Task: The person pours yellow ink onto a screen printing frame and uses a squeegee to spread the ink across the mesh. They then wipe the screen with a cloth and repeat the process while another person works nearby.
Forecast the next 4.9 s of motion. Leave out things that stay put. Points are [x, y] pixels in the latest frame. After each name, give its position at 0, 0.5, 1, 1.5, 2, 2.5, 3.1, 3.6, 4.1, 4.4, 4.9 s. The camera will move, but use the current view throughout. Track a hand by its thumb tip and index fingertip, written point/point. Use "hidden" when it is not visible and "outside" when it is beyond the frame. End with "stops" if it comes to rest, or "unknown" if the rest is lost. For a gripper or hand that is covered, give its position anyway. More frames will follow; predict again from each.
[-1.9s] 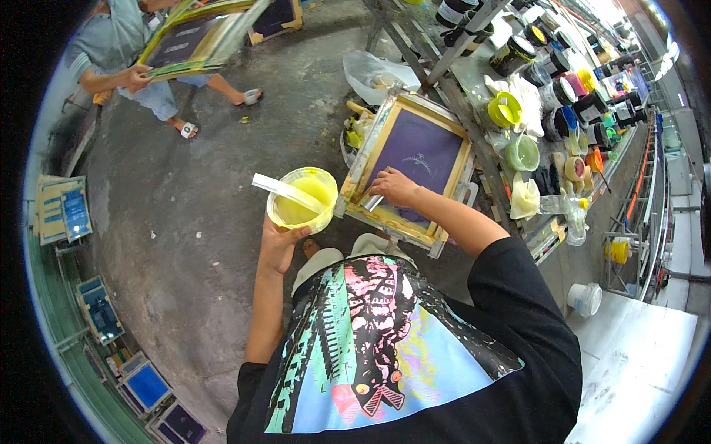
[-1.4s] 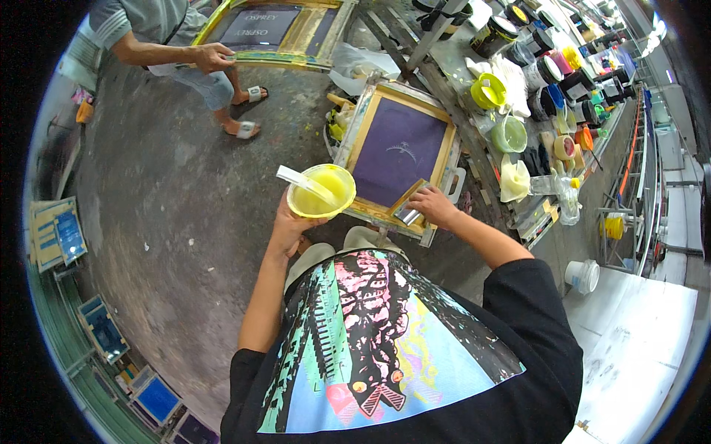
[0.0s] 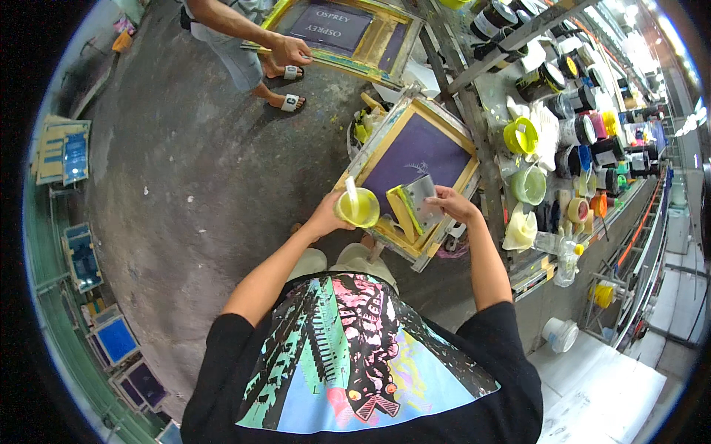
yellow-coated ink cup with white spatula: [358, 208] [427, 178] [445, 147] [432, 135] [419, 124] [421, 155] [407, 145] [428, 119] [363, 147] [330, 174] [292, 165]
metal-handled squeegee with yellow blade: [417, 206] [492, 194] [490, 192] [489, 183] [492, 187] [499, 177] [491, 179] [465, 192] [494, 212] [462, 212] [458, 199]
left hand: [354, 231]/[354, 192] [423, 205]/[422, 159] [445, 175]/[427, 122] [432, 163]/[405, 114] [421, 166]/[393, 104] [423, 193]/[406, 134] [412, 179]/[389, 122] [424, 157]/[399, 95] [363, 188]/[345, 128] [333, 207]/[316, 158] [299, 193]/[276, 157]
right hand: [426, 200]/[423, 195] [494, 222]/[515, 212] [485, 212]/[499, 202] [493, 208]/[502, 193] [495, 208]/[507, 195] [506, 206]/[529, 187] [495, 205]/[515, 188] [470, 213]/[483, 200] [509, 222]/[503, 212] [472, 215]/[474, 211] [444, 202]/[457, 202]

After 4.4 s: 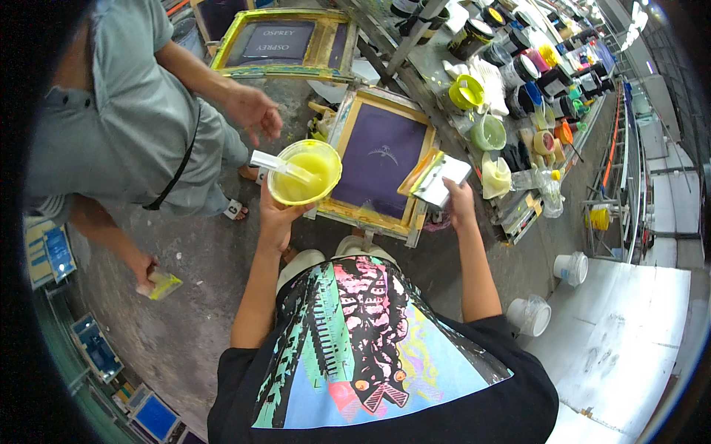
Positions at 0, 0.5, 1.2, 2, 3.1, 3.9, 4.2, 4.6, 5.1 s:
yellow-coated ink cup with white spatula: [304, 173] [261, 178] [229, 130] outside stops
metal-handled squeegee with yellow blade: [435, 179] [429, 170] [425, 187] [384, 184] [349, 152] [336, 186] [358, 193] [383, 207] [377, 236]
left hand: [315, 202]/[288, 164] [280, 201]/[251, 175] [237, 140]/[210, 133] [267, 176]/[237, 169] [259, 288]/[240, 290] [264, 278]/[249, 278] [271, 282]/[257, 282] [270, 281]/[256, 279] [255, 271]/[242, 267]
right hand: [446, 179]/[446, 175] [417, 176]/[429, 173] [415, 196]/[426, 190] [379, 194]/[389, 191] [358, 163]/[352, 148] [342, 185]/[333, 188] [365, 191]/[353, 197] [392, 217]/[378, 210] [382, 250]/[375, 232]

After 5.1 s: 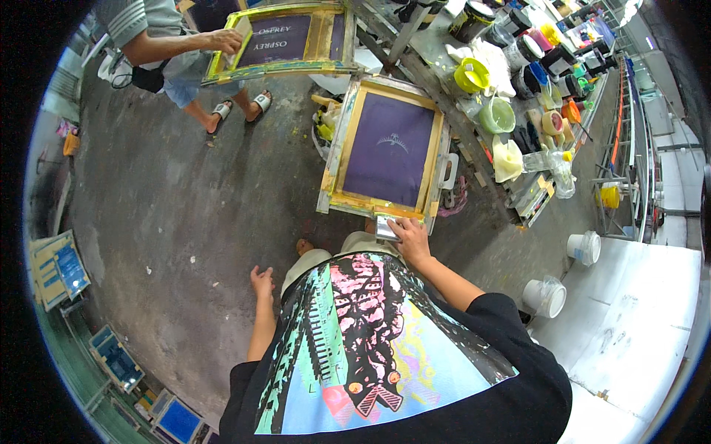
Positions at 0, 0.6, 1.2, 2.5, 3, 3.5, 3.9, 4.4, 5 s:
metal-handled squeegee with yellow blade: [392, 226] [358, 183] [368, 183] [400, 226] [401, 130] [393, 101] [393, 154] [378, 203] [402, 228]
left hand: [271, 268]/[257, 265] [279, 278]/[266, 276] [282, 272]/[268, 269] [278, 267]/[267, 263] [275, 271]/[263, 268] [290, 311]/[276, 309] [280, 274]/[269, 272] [278, 272]/[268, 268] [271, 268]/[261, 262]
right hand: [398, 240]/[390, 223] [367, 183]/[355, 182] [373, 188]/[362, 189] [409, 236]/[400, 226] [414, 135]/[407, 125] [402, 109]/[396, 98] [404, 163]/[398, 152] [382, 221]/[378, 202] [409, 250]/[410, 234]

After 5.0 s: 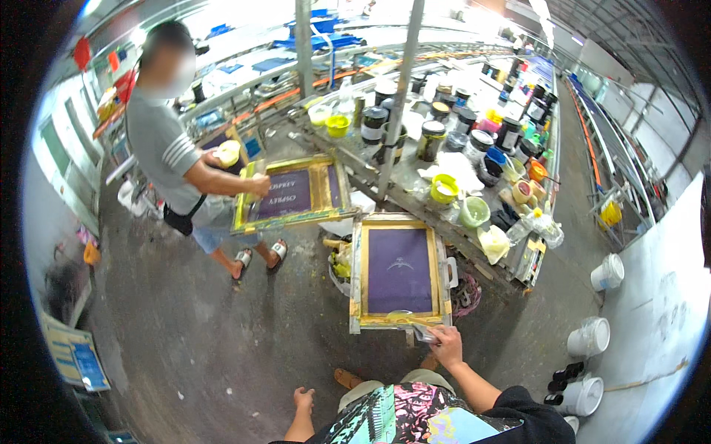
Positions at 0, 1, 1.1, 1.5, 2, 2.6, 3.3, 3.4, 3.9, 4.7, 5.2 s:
metal-handled squeegee with yellow blade: [422, 329] [512, 415] [508, 418] [523, 419] [561, 365] [552, 374] [541, 383] [540, 375] [520, 323] [360, 301] [372, 298]
translucent tub of yellow ink with white spatula: [513, 170] [513, 170] [513, 170] [513, 170] [505, 169] [510, 160] [505, 202] [499, 225] [471, 308] [396, 340] [305, 359]
left hand: [314, 391]/[303, 388] [532, 295]/[531, 294] [545, 255]/[545, 255] [522, 167]/[518, 167] [501, 170]/[495, 177] [501, 163]/[500, 167] [493, 206]/[481, 208] [483, 233]/[474, 233] [454, 318]/[447, 310] [376, 342]/[373, 333] [295, 380]/[290, 359]
right hand: [433, 344]/[430, 330] [511, 418]/[512, 417] [507, 420]/[508, 419] [521, 407]/[521, 408] [546, 359]/[546, 363] [549, 360]/[548, 366] [540, 385]/[540, 387] [539, 379]/[540, 380] [527, 330]/[520, 327] [380, 311]/[370, 308] [385, 289]/[370, 288]

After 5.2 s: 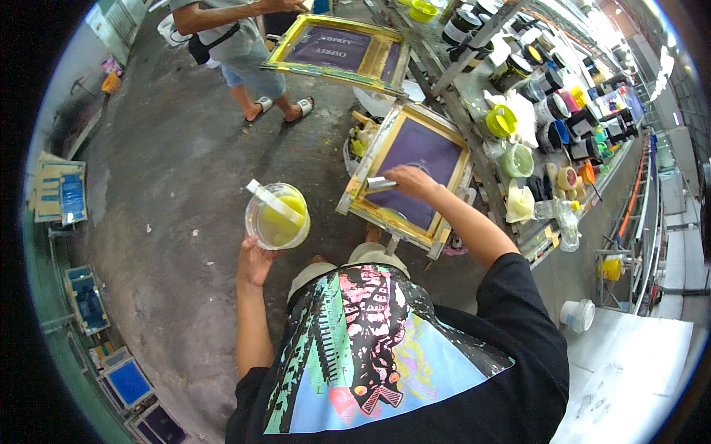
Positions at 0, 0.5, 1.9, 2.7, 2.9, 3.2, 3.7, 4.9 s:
metal-handled squeegee with yellow blade: [378, 185] [374, 195] [400, 204] [440, 167] [475, 153] [476, 148] [467, 160] [372, 193]
translucent tub of yellow ink with white spatula: [278, 216] [293, 202] [348, 210] [396, 184] [415, 158] [416, 144] [397, 138] [278, 204]
left hand: [255, 237]/[262, 212] [262, 226]/[272, 201] [350, 234]/[336, 201] [395, 209]/[384, 168] [419, 185]/[403, 139] [430, 164]/[396, 123] [413, 159]/[377, 116] [291, 226]/[259, 203]
right hand: [395, 182]/[381, 173] [386, 193]/[373, 191] [404, 216]/[406, 206] [448, 179]/[450, 166] [477, 172]/[486, 158] [473, 167]/[486, 158] [468, 173]/[471, 159] [386, 190]/[376, 185]

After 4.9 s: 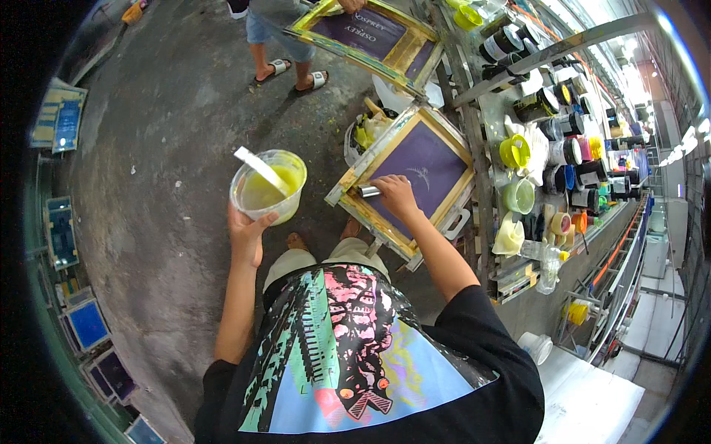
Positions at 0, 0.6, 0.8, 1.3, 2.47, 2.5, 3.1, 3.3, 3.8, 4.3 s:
metal-handled squeegee with yellow blade: [368, 190] [389, 201] [417, 224] [423, 229] [467, 219] [464, 223] [515, 301] [537, 311] [551, 330] [482, 375]
translucent tub of yellow ink with white spatula: [268, 188] [291, 186] [291, 190] [318, 193] [405, 219] [408, 218] [484, 253] [499, 273] [530, 296] [569, 223]
left hand: [277, 214]/[249, 179] [292, 218]/[263, 177] [291, 218]/[264, 181] [304, 220]/[280, 172] [396, 240]/[393, 197] [401, 240]/[398, 198] [469, 274]/[466, 225] [484, 291]/[484, 246] [515, 308]/[517, 274] [557, 234]/[559, 201]
right hand: [383, 191]/[374, 183] [391, 204]/[379, 205] [419, 231]/[405, 231] [425, 241]/[418, 239] [470, 241]/[471, 219] [468, 248]/[472, 225] [507, 318]/[510, 304] [526, 324]/[529, 314] [535, 342]/[540, 333] [477, 379]/[481, 382]

